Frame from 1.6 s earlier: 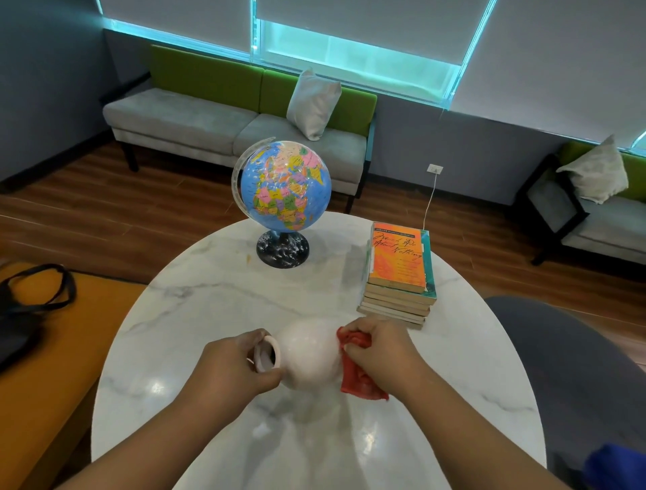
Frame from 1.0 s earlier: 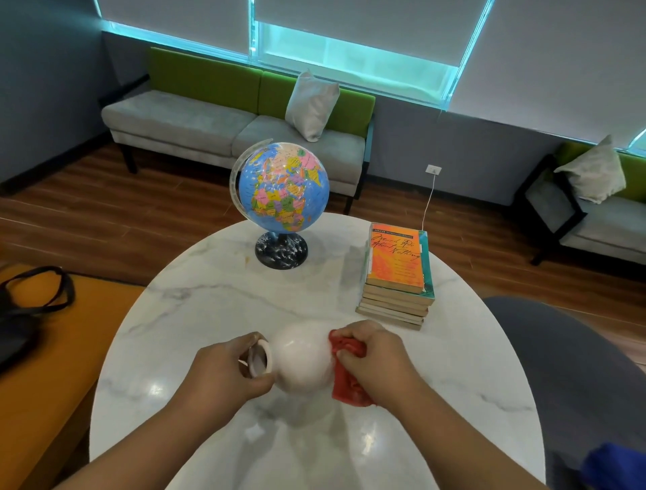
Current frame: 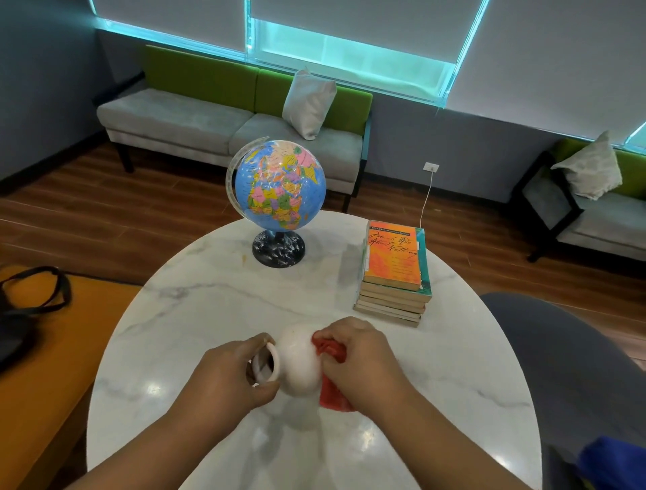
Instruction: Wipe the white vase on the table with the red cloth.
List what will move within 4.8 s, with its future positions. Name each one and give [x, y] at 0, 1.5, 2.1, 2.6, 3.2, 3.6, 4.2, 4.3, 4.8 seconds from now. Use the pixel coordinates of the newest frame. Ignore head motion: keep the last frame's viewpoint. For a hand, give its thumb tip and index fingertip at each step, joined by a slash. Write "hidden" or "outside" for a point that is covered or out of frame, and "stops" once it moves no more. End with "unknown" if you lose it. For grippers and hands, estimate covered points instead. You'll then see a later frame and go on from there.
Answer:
white ceramic vase: [302, 361] [292, 351] [292, 353] [298, 351] [292, 365] [292, 363] [292, 362] stops
red cloth: [332, 377] [331, 379] [342, 382] [353, 368] [358, 371] [362, 378] [350, 367] [354, 375] [352, 370]
left hand: [279, 383]/[279, 357] [263, 380]/[259, 357] [254, 371]/[253, 354] [261, 377]/[259, 352] [241, 392]/[246, 357] [242, 389]/[246, 355] [251, 386]/[253, 355] stops
right hand: [326, 350]/[309, 333] [327, 363]/[312, 340] [335, 363]/[327, 342] [351, 348]/[343, 327] [354, 353]/[334, 341] [356, 350]/[338, 337] [346, 341]/[328, 324] [350, 347]/[331, 335] [350, 341]/[335, 328]

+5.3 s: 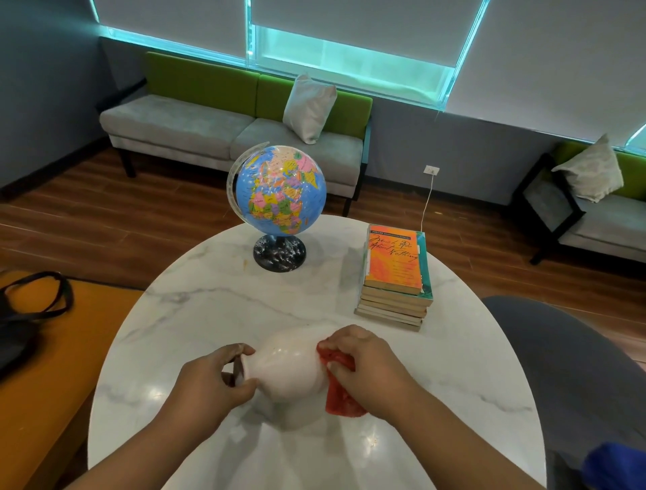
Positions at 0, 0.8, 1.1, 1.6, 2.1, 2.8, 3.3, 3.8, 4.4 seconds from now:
red cloth: [339, 382] [349, 390] [341, 391] [354, 381] [349, 371] [345, 371] [325, 370] [310, 388] [314, 370]
left hand: [256, 388]/[259, 359] [261, 391]/[265, 361] [264, 387]/[266, 357] [263, 388]/[266, 357] [275, 384]/[275, 352] [281, 380]/[274, 345] [294, 368]/[284, 336] [293, 365]/[286, 333] [301, 363]/[294, 332]
right hand: [332, 358]/[315, 343] [340, 364]/[319, 355] [330, 368]/[310, 356] [347, 355]/[326, 345] [344, 342]/[324, 331] [337, 341]/[318, 332] [313, 350]/[295, 322] [295, 365]/[283, 320] [302, 337]/[294, 307]

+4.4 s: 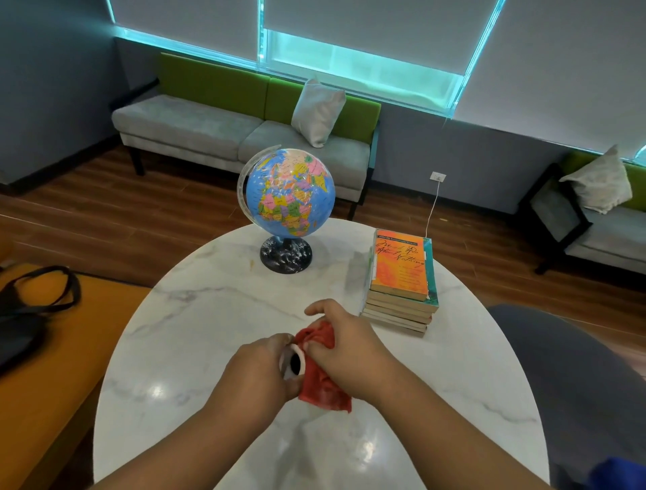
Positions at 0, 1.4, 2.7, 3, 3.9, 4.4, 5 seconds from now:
red cloth: [320, 372] [348, 377] [361, 378] [345, 390] [368, 378] [362, 380] [358, 386]
left hand: [307, 365]/[301, 334] [288, 386]/[283, 356] [266, 371]/[258, 378] [262, 384]/[247, 393] [273, 387]/[268, 372] [271, 388]/[267, 370] [277, 385]/[273, 364]
right hand: [309, 339]/[302, 308] [346, 348]/[341, 321] [362, 351]/[360, 329] [342, 368]/[339, 341] [367, 350]/[353, 340] [360, 351]/[344, 343] [356, 358]/[342, 349]

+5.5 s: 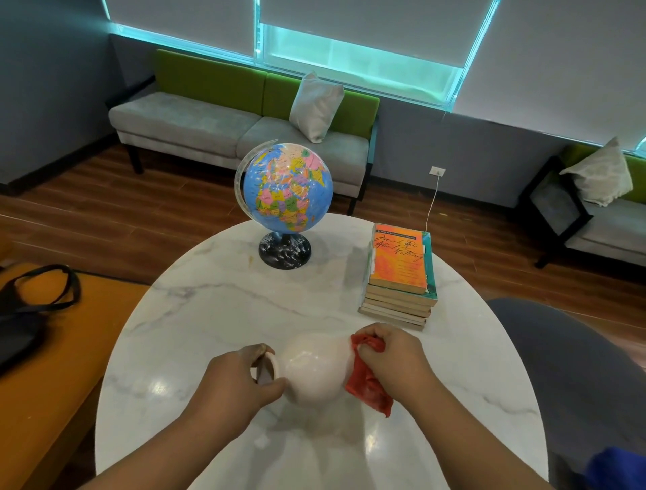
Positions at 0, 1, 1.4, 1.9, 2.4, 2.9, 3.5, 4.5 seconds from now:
red cloth: [365, 376] [349, 380] [353, 371] [322, 375] [328, 384] [357, 369] [332, 380] [344, 392]
left hand: [283, 381]/[279, 359] [288, 382]/[281, 363] [296, 380]/[287, 363] [304, 373]/[293, 355] [316, 380]/[305, 353] [311, 380]/[304, 358] [303, 373]/[295, 353] [272, 383]/[269, 369]
right hand: [364, 344]/[350, 338] [343, 350]/[328, 342] [349, 340]/[334, 334] [310, 351]/[295, 326] [312, 348]/[303, 323] [346, 342]/[340, 312] [321, 355]/[310, 320] [343, 374]/[337, 343]

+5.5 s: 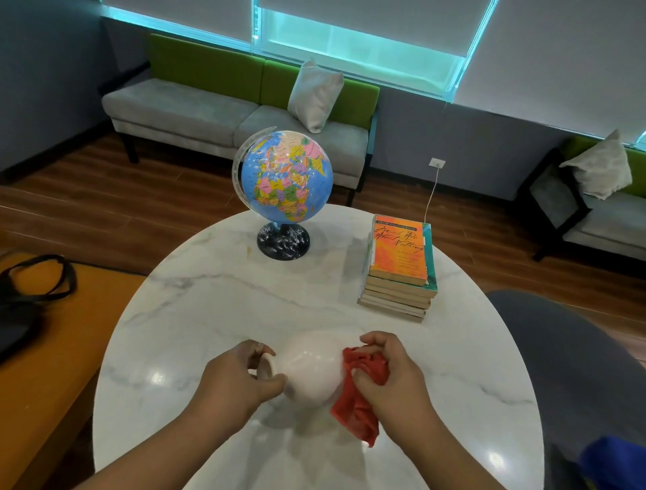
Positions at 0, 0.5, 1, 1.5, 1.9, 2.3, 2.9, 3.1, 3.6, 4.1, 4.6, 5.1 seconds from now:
white ceramic vase: [311, 368] [321, 368] [314, 364] [321, 365] [326, 365] [331, 367] [321, 362] [317, 367] [326, 371] [327, 365] [320, 362] [311, 355]
red cloth: [358, 394] [382, 372] [363, 370] [370, 364] [372, 363] [374, 362] [337, 353] [336, 379] [345, 367] [374, 368] [365, 377] [330, 378]
left hand: [281, 377]/[277, 359] [284, 387]/[281, 364] [291, 385]/[288, 356] [298, 386]/[293, 355] [303, 383]/[297, 354] [308, 381]/[305, 349] [323, 366]/[310, 329] [314, 363]/[314, 333] [331, 367]/[320, 327] [313, 381]/[300, 347] [300, 384]/[289, 355] [288, 366]/[280, 358]
right hand: [360, 374]/[361, 343] [381, 343]/[377, 334] [359, 343]/[351, 333] [364, 332]/[357, 323] [365, 332]/[358, 324] [363, 330]/[358, 324] [324, 322]/[323, 298] [318, 341]/[315, 323] [325, 334]/[322, 315] [363, 339]/[360, 325] [359, 358]/[352, 341] [326, 367]/[314, 343]

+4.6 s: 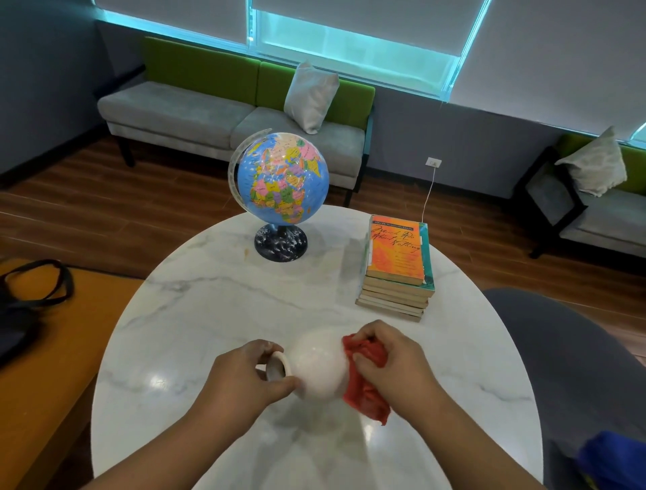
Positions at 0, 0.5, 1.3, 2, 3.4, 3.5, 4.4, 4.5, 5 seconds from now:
white ceramic vase: [318, 364] [309, 356] [311, 358] [316, 356] [317, 358] [320, 358] [310, 354] [307, 355] [305, 362]
red cloth: [363, 378] [328, 379] [350, 386] [348, 388] [363, 363] [372, 362] [333, 367] [328, 377] [327, 386]
left hand: [298, 385]/[288, 357] [287, 368]/[278, 360] [282, 385]/[278, 360] [284, 390]/[281, 363] [289, 389]/[289, 352] [294, 384]/[287, 352] [308, 375]/[298, 352] [305, 374]/[296, 349] [315, 378]/[303, 345]
right hand: [357, 358]/[350, 342] [324, 369]/[312, 345] [350, 364]/[340, 348] [350, 371]/[340, 357] [360, 341]/[346, 327] [372, 340]/[358, 326] [330, 341]/[315, 319] [321, 352]/[306, 331] [314, 352]/[304, 317]

